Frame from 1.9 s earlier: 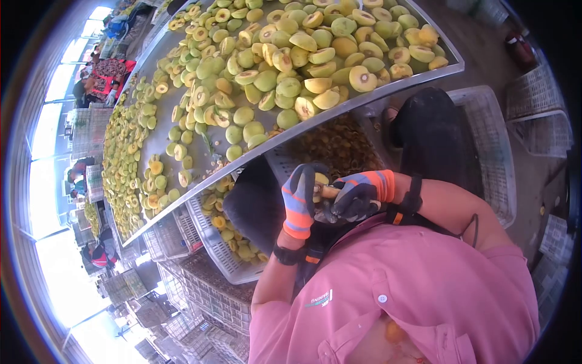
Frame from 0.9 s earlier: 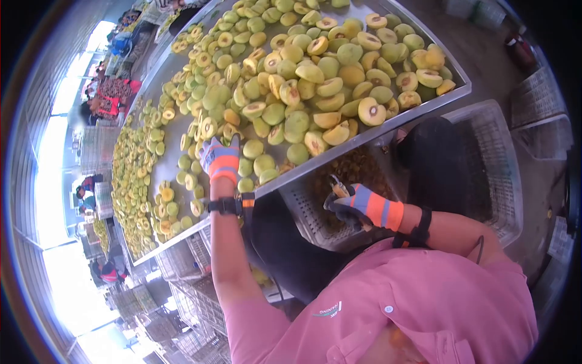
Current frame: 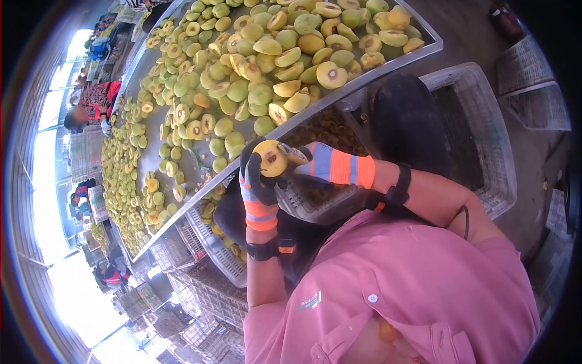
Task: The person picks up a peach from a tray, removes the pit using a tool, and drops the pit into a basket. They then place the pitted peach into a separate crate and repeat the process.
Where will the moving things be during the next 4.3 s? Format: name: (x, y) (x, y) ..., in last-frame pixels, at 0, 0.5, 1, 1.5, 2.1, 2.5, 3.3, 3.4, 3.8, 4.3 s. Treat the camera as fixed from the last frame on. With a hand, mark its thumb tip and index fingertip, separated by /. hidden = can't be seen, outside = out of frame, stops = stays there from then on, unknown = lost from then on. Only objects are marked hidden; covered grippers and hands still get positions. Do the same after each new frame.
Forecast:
pitting knife: (295, 154) (298, 153) (302, 148) (302, 139) (302, 145) (301, 160) (300, 164) (300, 164) (302, 155) (300, 157)
yellow peach half: (270, 158) (275, 156) (270, 163) (289, 170) (285, 164) (272, 167) (278, 160) (278, 159) (278, 152) (284, 158)
left hand: (261, 158)/(261, 141) (265, 161)/(266, 143) (282, 168)/(256, 151) (298, 171)/(279, 147) (273, 162)/(281, 142) (259, 171)/(263, 148) (278, 160)/(274, 147) (278, 160)/(275, 147) (283, 154)/(267, 136) (276, 153)/(273, 140)
right hand: (291, 173)/(290, 168) (292, 171)/(292, 165) (296, 166)/(292, 158) (291, 156)/(290, 152) (291, 169)/(282, 149) (297, 173)/(296, 162) (302, 179)/(304, 166) (306, 177)/(306, 165) (293, 171)/(292, 159) (308, 171)/(306, 160)

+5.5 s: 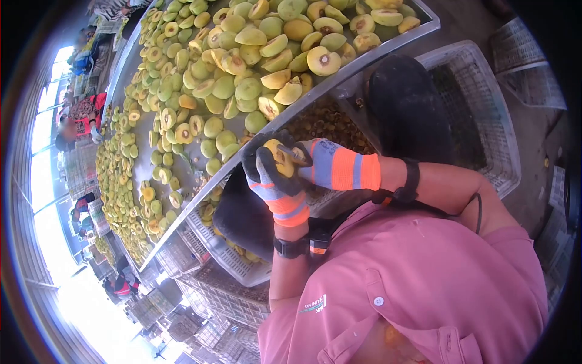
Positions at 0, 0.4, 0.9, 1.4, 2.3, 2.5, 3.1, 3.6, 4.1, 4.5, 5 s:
pitting knife: (298, 157) (300, 165) (304, 174) (303, 169) (303, 168) (306, 177) (310, 189) (312, 195) (302, 167) (305, 149) (298, 139)
yellow peach half: (279, 157) (278, 158) (279, 167) (280, 160) (282, 157) (284, 167) (285, 177) (293, 177) (287, 184) (209, 243) hidden
left hand: (264, 152)/(267, 140) (273, 153)/(278, 139) (283, 165)/(277, 150) (282, 155)/(281, 144) (283, 152)/(273, 135) (285, 165)/(280, 150) (295, 176)/(288, 158) (292, 185)/(299, 164) (278, 176)/(282, 168) (205, 248)/(196, 236) (201, 227)/(198, 223)
right hand: (296, 173)/(294, 167) (300, 183)/(305, 182) (306, 193)/(309, 189) (305, 189)/(306, 185) (304, 191)/(307, 190) (306, 200)/(307, 199) (309, 212)/(309, 214) (310, 206)/(316, 220) (298, 180)/(295, 186) (293, 149)/(297, 157) (286, 138)/(285, 148)

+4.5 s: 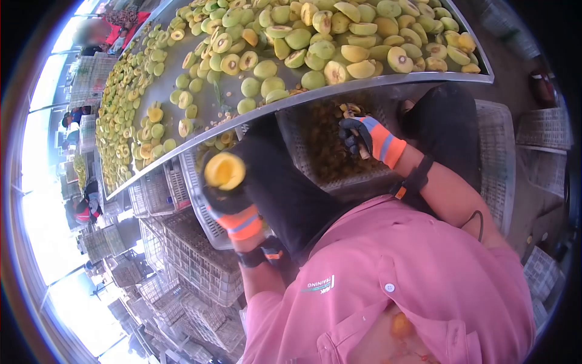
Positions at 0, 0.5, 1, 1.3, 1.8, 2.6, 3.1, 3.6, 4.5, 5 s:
pitting knife: (352, 123) (351, 112) (349, 113) (347, 113) (350, 142) (346, 130) (345, 129) (350, 124) (353, 142) (351, 143)
green peach half: (231, 65) (231, 65) (231, 61) (237, 60) (318, 139) (324, 130) (331, 128) (335, 121) (344, 124) (345, 130)
left hand: (218, 174)/(211, 159) (210, 159)/(207, 154) (234, 60)/(204, 62) (234, 56)/(229, 56) (328, 139)/(328, 132) (329, 131)/(326, 113) (329, 118)/(333, 112) (323, 107)/(332, 102) (351, 120)/(355, 114) (342, 121)/(347, 119)
right hand: (341, 119)/(342, 128) (340, 106)/(335, 114) (337, 120)/(336, 130) (339, 121)/(332, 129) (343, 157)/(339, 160) (344, 142)/(343, 139) (342, 140)/(350, 133) (347, 133)/(354, 130) (350, 157)/(348, 157) (352, 157)/(354, 155)

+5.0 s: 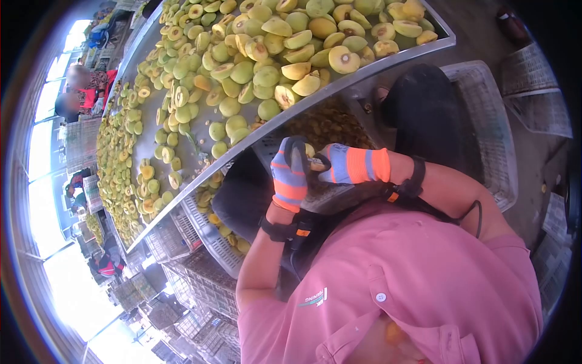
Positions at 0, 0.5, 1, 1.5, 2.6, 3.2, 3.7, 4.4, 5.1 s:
pitting knife: (316, 163) (318, 184) (316, 152) (320, 137) (326, 113) (319, 121) (311, 142) (315, 150) (323, 162)
green peach half: (307, 152) (298, 190) (225, 226) hidden hidden hidden hidden hidden hidden
orange-yellow peach half: (296, 71) (296, 71) (296, 71) (296, 71) (296, 112) (303, 155) (295, 146) (305, 138) (314, 153)
left hand: (299, 146)/(304, 142) (305, 181)/(301, 165) (231, 224)/(216, 215) (272, 116)/(256, 102) (306, 134)/(273, 102) (313, 149)/(294, 125) (277, 131)/(286, 127) (287, 121)/(298, 125) (311, 146)/(316, 143)
right hand: (319, 178)/(324, 173) (328, 196)/(322, 204) (311, 164)/(316, 163) (313, 147)/(316, 152) (321, 122)/(311, 131) (312, 138)/(311, 129) (311, 157)/(315, 150) (316, 164)/(321, 157) (324, 180)/(324, 175)

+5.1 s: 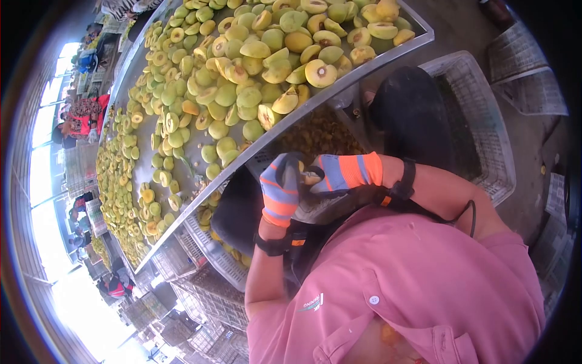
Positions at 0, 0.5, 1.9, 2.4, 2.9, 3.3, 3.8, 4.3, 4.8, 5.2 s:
pitting knife: (310, 177) (303, 185) (317, 123) (309, 138) (305, 145) (302, 158) (305, 156) (308, 157) (309, 163) (313, 161)
orange-yellow peach half: (299, 170) (278, 194) hidden hidden hidden hidden hidden hidden hidden hidden
pale yellow peach half: (286, 103) (286, 103) (297, 140) (290, 159) (292, 166) (288, 166) (275, 161) (290, 153) (290, 159) (291, 161)
left hand: (295, 164)/(300, 161) (285, 186)/(278, 176) (302, 161)/(285, 138) (287, 162)/(287, 148) (289, 158)/(287, 150) (274, 159)/(279, 151) (268, 164)/(263, 146) (292, 161)/(285, 143) (290, 165)/(285, 147) (288, 157)/(284, 146)
right hand: (312, 195)/(313, 189) (312, 205)/(317, 210) (304, 139)/(295, 134) (298, 154)/(302, 147) (297, 161)/(305, 150) (296, 179)/(296, 163) (301, 175)/(298, 175) (300, 172)/(297, 166) (303, 177)/(303, 176) (306, 179)/(308, 176)

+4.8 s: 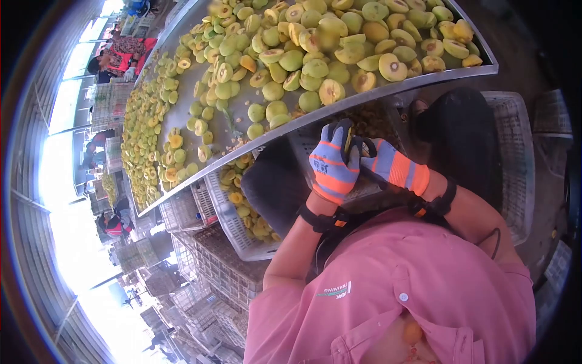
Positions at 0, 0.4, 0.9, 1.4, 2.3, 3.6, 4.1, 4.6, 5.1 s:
left hand: (347, 143)/(348, 124) (344, 135)/(343, 123) (351, 136)/(343, 119) (353, 145)/(348, 131) (343, 128)/(349, 123) (332, 131)/(337, 117) (351, 136)/(347, 120) (353, 145)/(351, 125) (353, 147)/(355, 124)
right hand: (353, 160)/(352, 158) (353, 162)/(355, 160) (360, 157)/(352, 142) (361, 168)/(352, 155) (362, 157)/(362, 152) (359, 158)/(353, 162) (350, 156)/(351, 156) stops

